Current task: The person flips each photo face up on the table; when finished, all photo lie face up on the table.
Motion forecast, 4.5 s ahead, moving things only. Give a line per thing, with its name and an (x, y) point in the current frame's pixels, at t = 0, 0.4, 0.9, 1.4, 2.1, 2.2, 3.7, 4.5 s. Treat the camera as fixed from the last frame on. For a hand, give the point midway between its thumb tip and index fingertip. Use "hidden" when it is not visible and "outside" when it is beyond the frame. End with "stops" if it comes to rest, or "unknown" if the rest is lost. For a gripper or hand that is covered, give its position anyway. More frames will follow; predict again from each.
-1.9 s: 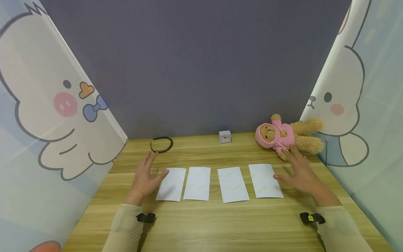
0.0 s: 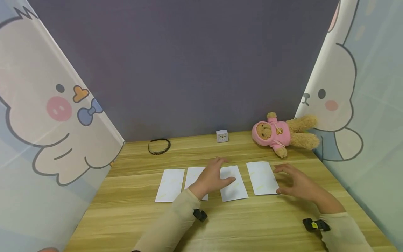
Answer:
left hand: (234, 172) (245, 179) (257, 185) (261, 189) (263, 193) (263, 194) (262, 193) (262, 185)
right hand: (278, 185) (279, 190) (279, 191) (278, 191) (277, 193) (277, 193) (277, 195) (276, 190)

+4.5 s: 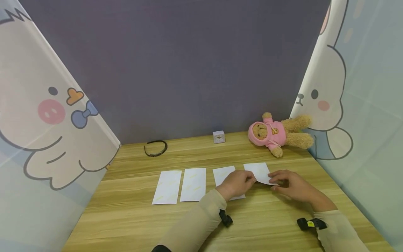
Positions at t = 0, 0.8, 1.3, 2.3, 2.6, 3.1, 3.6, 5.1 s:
left hand: (258, 185) (258, 178) (259, 175) (256, 174) (257, 174) (259, 178) (259, 180) (256, 176)
right hand: (273, 189) (278, 182) (278, 177) (282, 174) (284, 172) (285, 168) (284, 167) (284, 164)

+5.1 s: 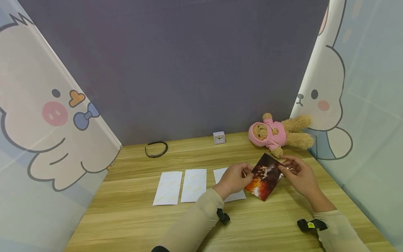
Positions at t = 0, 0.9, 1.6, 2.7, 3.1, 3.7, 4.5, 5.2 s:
red autumn forest photo with white back: (265, 177) (264, 180) (264, 177) (264, 166) (263, 167) (262, 170) (264, 163) (264, 161)
left hand: (256, 177) (257, 175) (258, 174) (253, 169) (253, 167) (252, 171) (253, 172) (255, 168)
right hand: (284, 164) (281, 168) (284, 170) (287, 168) (285, 166) (282, 170) stops

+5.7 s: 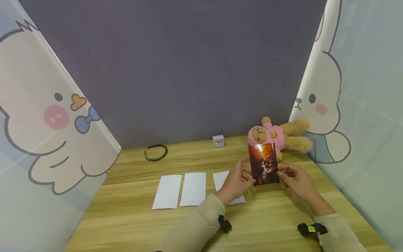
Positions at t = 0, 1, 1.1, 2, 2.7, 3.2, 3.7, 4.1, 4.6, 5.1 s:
red autumn forest photo with white back: (264, 165) (264, 169) (264, 169) (264, 175) stops
left hand: (255, 171) (257, 176) (257, 177) (258, 183) (260, 191) (259, 188) (261, 192) (260, 190) (251, 187) (231, 189)
right hand: (280, 175) (281, 174) (280, 174) (281, 178) (280, 182) (280, 184) (281, 186) (281, 187) (273, 181) (255, 185)

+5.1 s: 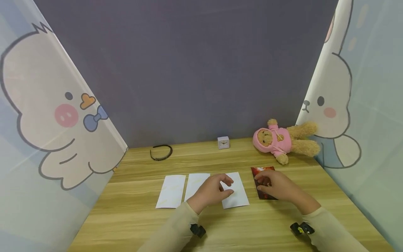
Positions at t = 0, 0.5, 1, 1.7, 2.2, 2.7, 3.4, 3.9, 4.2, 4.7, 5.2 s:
left hand: (234, 191) (229, 200) (229, 202) (230, 204) (229, 207) (228, 208) (228, 208) (228, 206) (229, 204) (229, 200) (229, 199)
right hand: (259, 188) (241, 200) (240, 202) (242, 205) (243, 207) (243, 207) (243, 207) (243, 205) stops

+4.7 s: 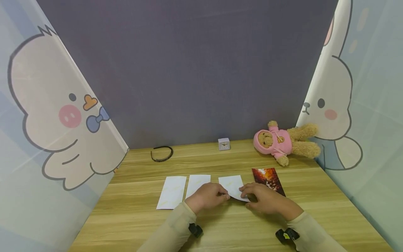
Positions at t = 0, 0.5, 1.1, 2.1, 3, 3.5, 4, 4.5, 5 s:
left hand: (229, 201) (229, 200) (229, 196) (227, 187) (224, 182) (223, 183) (222, 183) (224, 187) (219, 188)
right hand: (244, 207) (244, 204) (245, 200) (247, 194) (248, 190) (247, 189) (247, 188) (249, 187) (249, 179)

